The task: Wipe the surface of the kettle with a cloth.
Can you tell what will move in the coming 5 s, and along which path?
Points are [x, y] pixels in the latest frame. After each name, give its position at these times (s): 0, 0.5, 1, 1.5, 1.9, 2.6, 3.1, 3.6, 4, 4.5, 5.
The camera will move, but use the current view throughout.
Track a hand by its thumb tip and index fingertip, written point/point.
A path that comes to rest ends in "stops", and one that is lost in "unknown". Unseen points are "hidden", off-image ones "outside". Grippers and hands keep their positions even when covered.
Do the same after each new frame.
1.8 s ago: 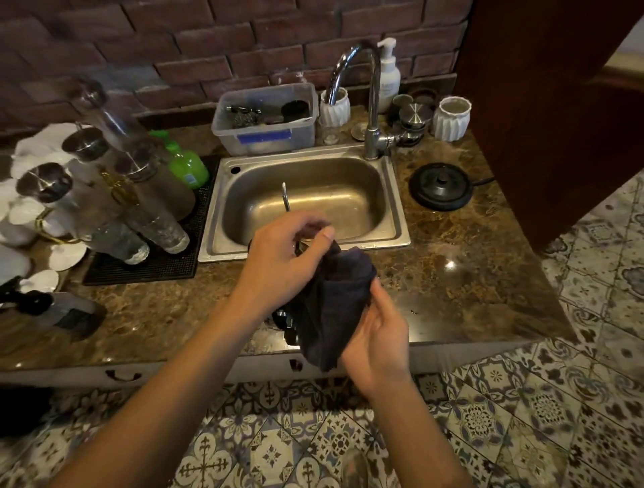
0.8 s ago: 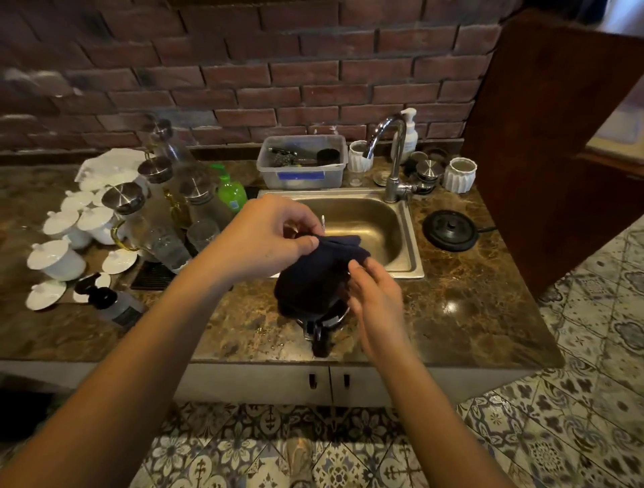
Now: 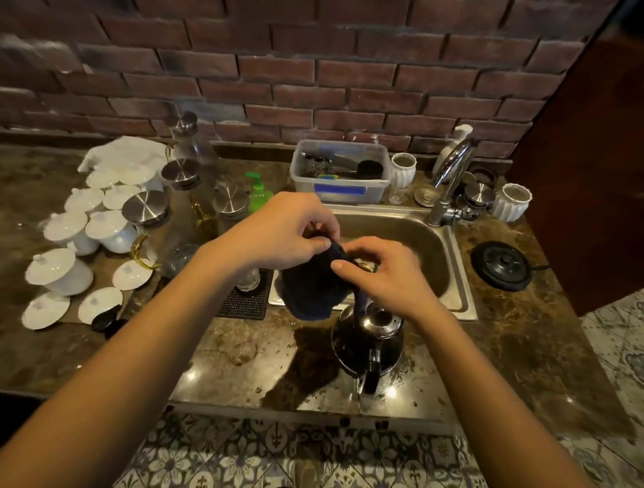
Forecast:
dark blue cloth: [315, 282] [308, 323] [337, 334] [352, 333] [354, 332] [344, 339] [356, 310] [351, 342] [363, 296] [351, 345] [363, 310]
left hand: [330, 242]/[340, 240] [315, 277]/[323, 272] [340, 304]/[344, 294] [343, 323]/[352, 308] [347, 316]/[356, 296] [351, 343]/[336, 310] [351, 287]/[366, 295] [354, 348]/[341, 318] [360, 281]/[367, 300] [357, 346]/[343, 320] [353, 299]/[369, 293]
right hand: [336, 263]/[336, 253] [311, 301]/[320, 306] [336, 311]/[348, 309] [360, 304]/[363, 301] [357, 292]/[353, 292] [363, 288]/[359, 297] [367, 288]/[361, 278] [367, 288]/[360, 291] [372, 295]/[372, 268] [373, 296]/[374, 266] [372, 296]/[374, 261]

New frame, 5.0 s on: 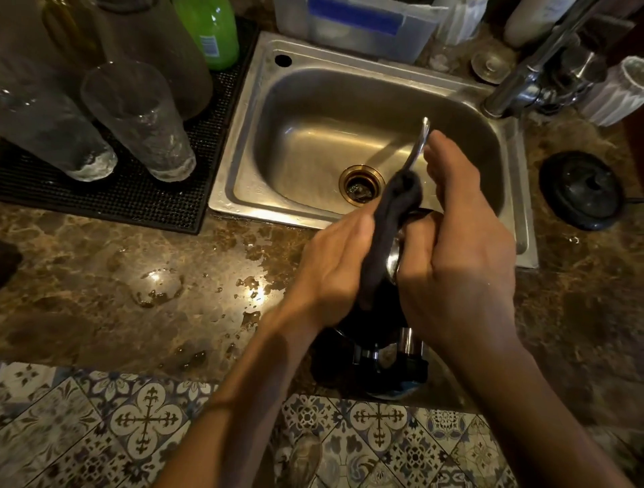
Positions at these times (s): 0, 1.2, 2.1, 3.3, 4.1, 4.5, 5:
dark blue cloth: [384, 239] [359, 341] [534, 288] outside [603, 332] [601, 337] [601, 337]
black gooseneck kettle: [382, 297] [393, 294] hidden [396, 281] stops
left hand: [369, 217]/[400, 209] [345, 336]/[361, 361] unknown
right hand: [417, 215]/[438, 133] [417, 218]/[401, 174] outside outside outside/[627, 378] [592, 381]/[575, 381] [488, 333]/[452, 333]

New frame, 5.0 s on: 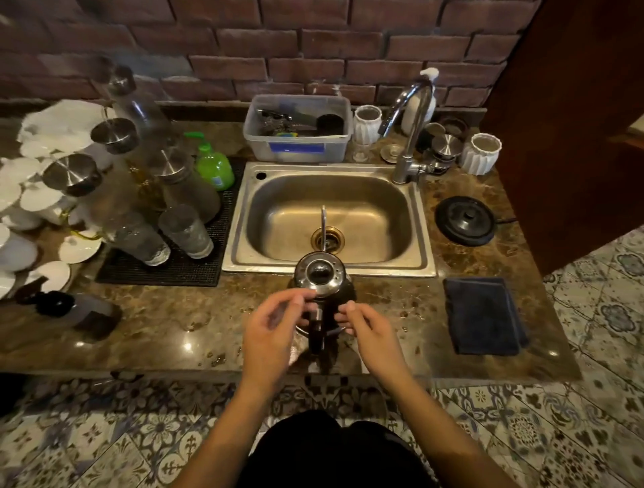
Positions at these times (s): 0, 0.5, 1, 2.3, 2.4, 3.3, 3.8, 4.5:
black gooseneck kettle: [322, 295] [317, 294] [318, 293] [489, 224] [493, 217] [488, 194] [494, 195] [485, 198]
left hand: [298, 300]/[309, 292] [273, 305]/[283, 303] [273, 310]/[289, 312] [443, 247]/[453, 251] [448, 239]/[459, 242] [456, 213]/[460, 216] [461, 212]/[458, 216] [458, 212]/[454, 218]
right hand: [349, 304]/[336, 308] [330, 300]/[307, 316] [322, 301]/[304, 331] [522, 222]/[510, 249] [527, 213]/[516, 238] [521, 185]/[508, 210] [527, 188]/[510, 207] [516, 188]/[497, 214]

